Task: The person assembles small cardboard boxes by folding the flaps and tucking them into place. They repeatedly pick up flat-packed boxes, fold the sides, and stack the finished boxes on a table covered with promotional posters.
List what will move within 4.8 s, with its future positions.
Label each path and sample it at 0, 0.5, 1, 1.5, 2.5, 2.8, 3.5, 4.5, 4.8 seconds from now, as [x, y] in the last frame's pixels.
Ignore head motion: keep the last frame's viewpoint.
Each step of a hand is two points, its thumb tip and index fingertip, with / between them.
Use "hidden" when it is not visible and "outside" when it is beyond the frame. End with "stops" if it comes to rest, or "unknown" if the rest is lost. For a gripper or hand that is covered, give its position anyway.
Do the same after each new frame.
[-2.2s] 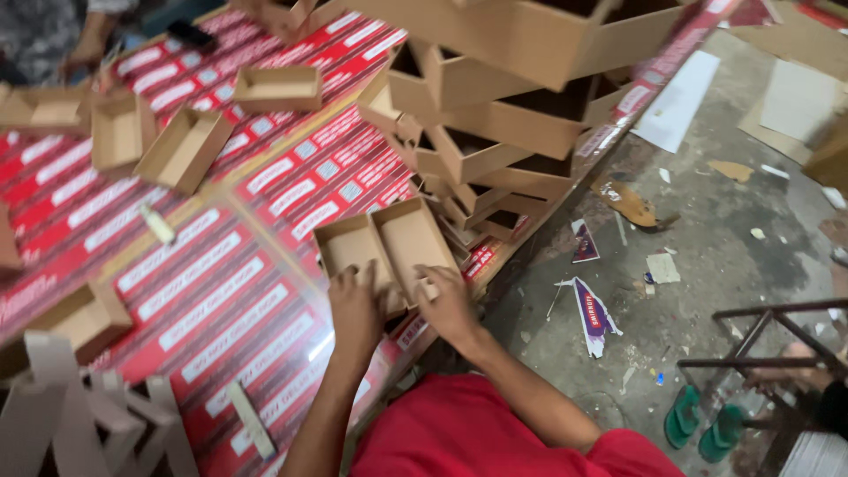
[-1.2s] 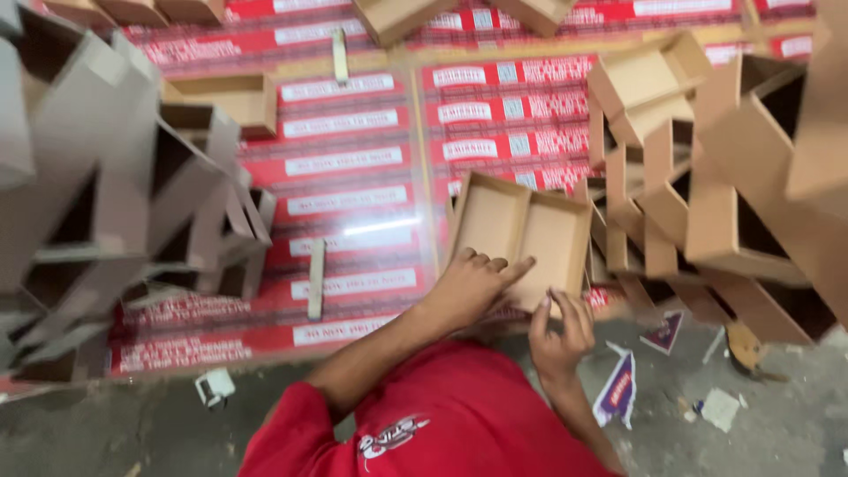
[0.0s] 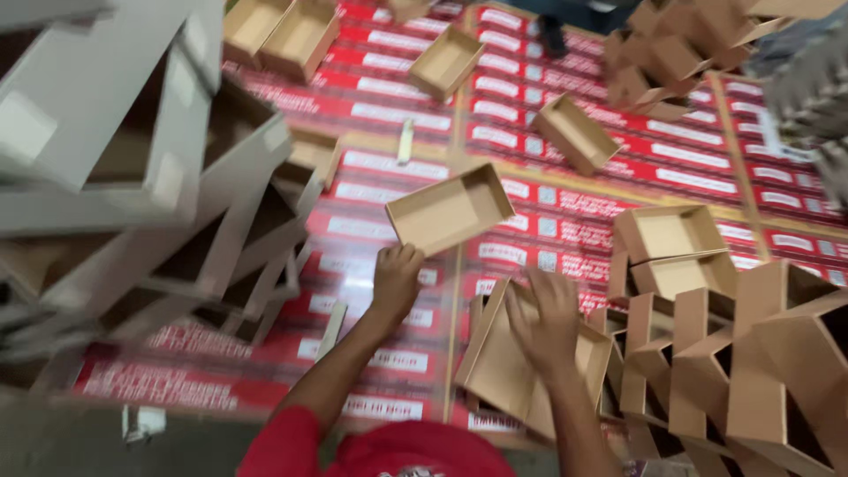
single brown cardboard tray: [450, 212] [356, 460] outside [320, 422] [307, 421] [285, 436] [280, 411] [299, 398] [276, 418]
flat pale creasing stick: [331, 331] [333, 343] [334, 355] [322, 383] hidden hidden hidden hidden hidden
left hand: [413, 271]/[419, 264] [341, 403]/[349, 393] [316, 399]/[315, 377] [296, 412]/[298, 399] [351, 363]/[346, 345] [360, 398]/[363, 379] [357, 372]/[358, 366] [345, 388]/[346, 386] [339, 380]/[340, 371]
right hand: [506, 287]/[524, 260] [430, 364]/[393, 313] [392, 419]/[403, 362] [351, 368]/[349, 327] [338, 374]/[342, 328] [364, 366]/[356, 330] [339, 358]/[357, 337] [352, 407]/[376, 391] [344, 374]/[335, 334]

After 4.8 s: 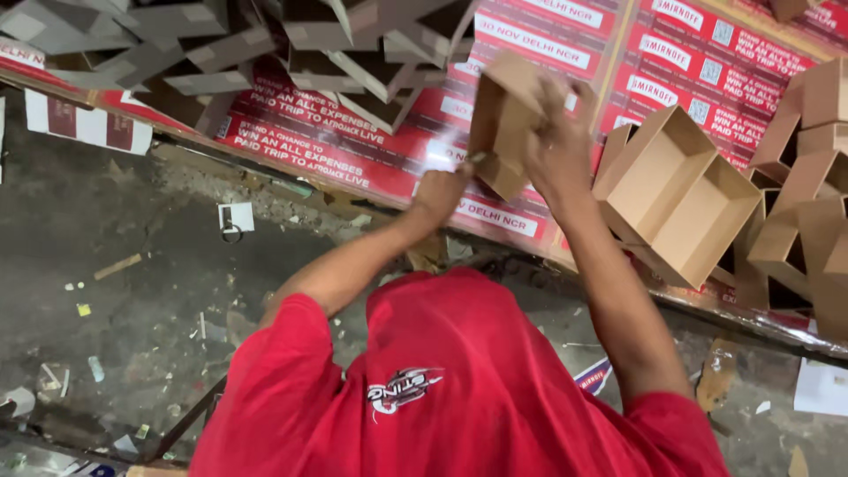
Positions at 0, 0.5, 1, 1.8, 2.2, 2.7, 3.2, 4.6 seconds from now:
single brown cardboard tray: [509, 126] [492, 146] [485, 145] [530, 148] [534, 166] [523, 128] [523, 121] [523, 121]
flat pale creasing stick: hidden hidden hidden hidden hidden [449, 154] [420, 144] hidden
left hand: [459, 176]/[460, 167] [472, 210]/[477, 195] [454, 195]/[461, 174] [464, 190]/[466, 176] [495, 224]/[500, 203] [457, 181]/[450, 168] [445, 166]/[428, 154] outside
right hand: [534, 126]/[539, 75] [494, 137]/[519, 118] [515, 185]/[535, 166] [569, 159]/[581, 127] [576, 179]/[595, 155] [597, 111]/[599, 101] [611, 206]/[651, 185] [833, 441]/[843, 435]

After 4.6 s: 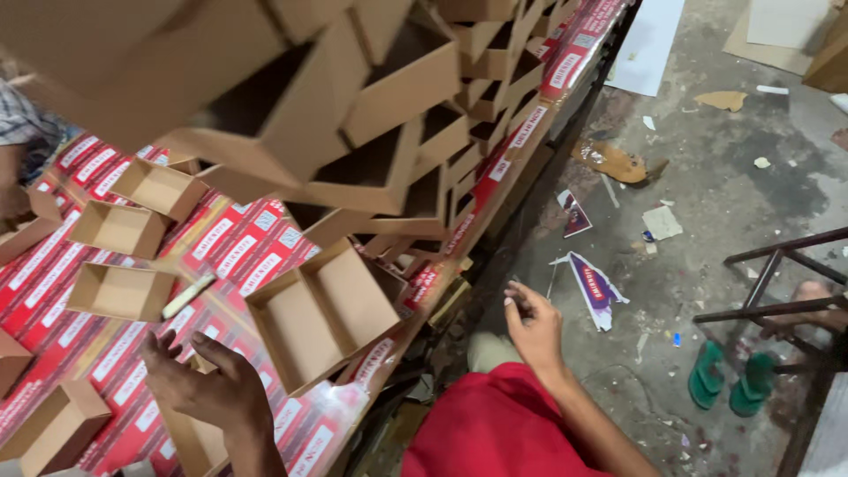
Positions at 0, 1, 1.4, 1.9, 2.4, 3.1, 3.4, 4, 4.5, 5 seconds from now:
tall stack of brown cardboard trays: [497, 73] [434, 74] [437, 77] [425, 74] [397, 87] [354, 92] [379, 100] [365, 65] [360, 47] [345, 29]
left hand: [193, 335]/[154, 336] [495, 160]/[459, 162] [485, 163]/[455, 163] [462, 162]/[442, 163] [449, 168]/[438, 170] [426, 176]/[416, 173] [370, 187]/[370, 189] [352, 151]/[343, 141] [355, 138]/[340, 132] [341, 125]/[328, 116]
right hand: [509, 297]/[512, 279] [506, 132]/[510, 98] [512, 119]/[508, 75] [501, 113]/[492, 77] [484, 119]/[480, 101] [466, 124]/[459, 101] [454, 133]/[448, 94] [444, 126]/[435, 114] [445, 118]/[436, 108] [430, 109]/[423, 89]

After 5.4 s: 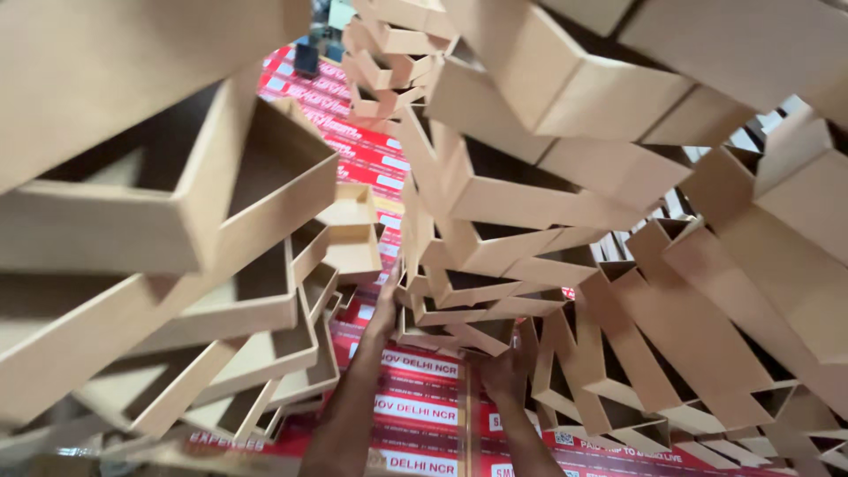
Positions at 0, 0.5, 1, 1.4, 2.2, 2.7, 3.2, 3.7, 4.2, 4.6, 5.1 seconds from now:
tall stack of brown cardboard trays: [510, 212] [497, 186] [486, 197] [504, 226] [551, 279] [559, 268] [579, 237] [590, 218] [607, 200] [608, 189] [601, 182]
left hand: [393, 267]/[402, 252] [395, 254]/[412, 253] [398, 255]/[417, 259] [412, 259]/[429, 263] [468, 266]/[471, 259] [469, 273]/[470, 265] [434, 255]/[440, 257] [527, 98]/[533, 73] [584, 99]/[575, 58] [584, 101]/[568, 55] [582, 104]/[564, 55]
right hand: [464, 352]/[500, 325] [471, 335]/[484, 316] [511, 324]/[504, 311] [470, 342]/[520, 340] [482, 355]/[489, 351] [451, 361]/[480, 355] [455, 360]/[481, 348] [462, 353]/[487, 345] [464, 346]/[490, 337] stops

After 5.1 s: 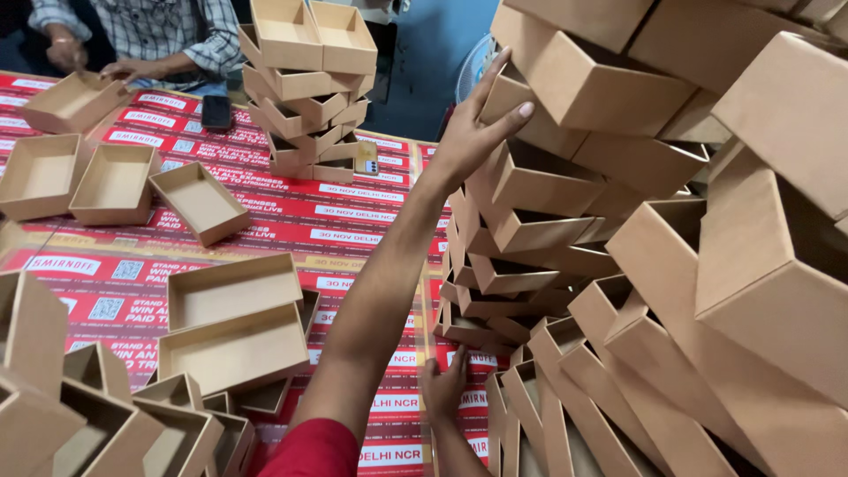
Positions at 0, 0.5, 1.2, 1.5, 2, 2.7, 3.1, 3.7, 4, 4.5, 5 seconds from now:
tall stack of brown cardboard trays: [563, 192] [554, 198] [505, 370] stops
pair of brown cardboard trays: [235, 325] [235, 325] [235, 325] [235, 325] [235, 325] [341, 336] [404, 426] outside outside outside outside
pair of brown cardboard trays: [265, 395] [265, 395] [265, 395] [265, 395] [265, 395] [265, 395] [265, 395] [265, 395] [265, 395] [279, 351] [322, 351]
left hand: [531, 111]/[508, 48] [529, 114]/[499, 52] [441, 351]/[403, 300] outside outside outside outside outside outside [347, 346]/[323, 329] [359, 362]/[360, 364]
right hand: [437, 359]/[464, 343] [436, 364]/[464, 347] [412, 402]/[420, 377] [351, 443]/[337, 434] [316, 353]/[337, 302] [374, 321]/[372, 317] [432, 415]/[436, 414] outside outside outside outside

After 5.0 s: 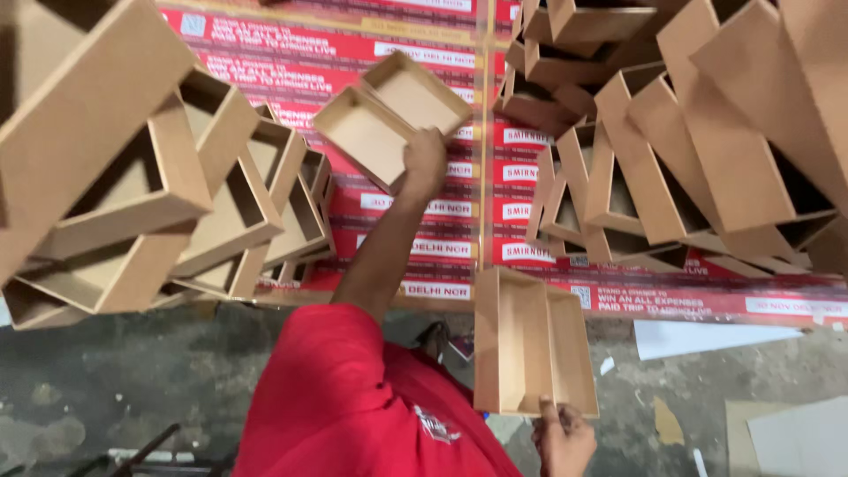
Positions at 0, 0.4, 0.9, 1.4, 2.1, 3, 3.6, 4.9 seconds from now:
tall stack of brown cardboard trays: [159, 186] [159, 186] [159, 186] [159, 186] [159, 186] [227, 237] [299, 168] [390, 141]
pair of brown cardboard trays: [534, 344] [520, 357] [427, 296] [451, 247] [463, 242] [524, 264] stops
pair of brown cardboard trays: [392, 122] [422, 231] [371, 225] [386, 286] [399, 242] [461, 285] stops
left hand: [432, 141]/[434, 144] [446, 287]/[444, 280] [422, 334]/[428, 313] [374, 344]/[367, 324] [389, 246]/[383, 228] [186, 308]/[158, 284] [230, 279]/[223, 236] [324, 197]/[322, 159]
right hand: [547, 397]/[539, 415] [541, 416]/[537, 432] [466, 344]/[472, 357] [466, 295]/[472, 302] [454, 303]/[467, 307] [288, 328]/[310, 299] [300, 303]/[312, 301] [382, 225]/[403, 212]

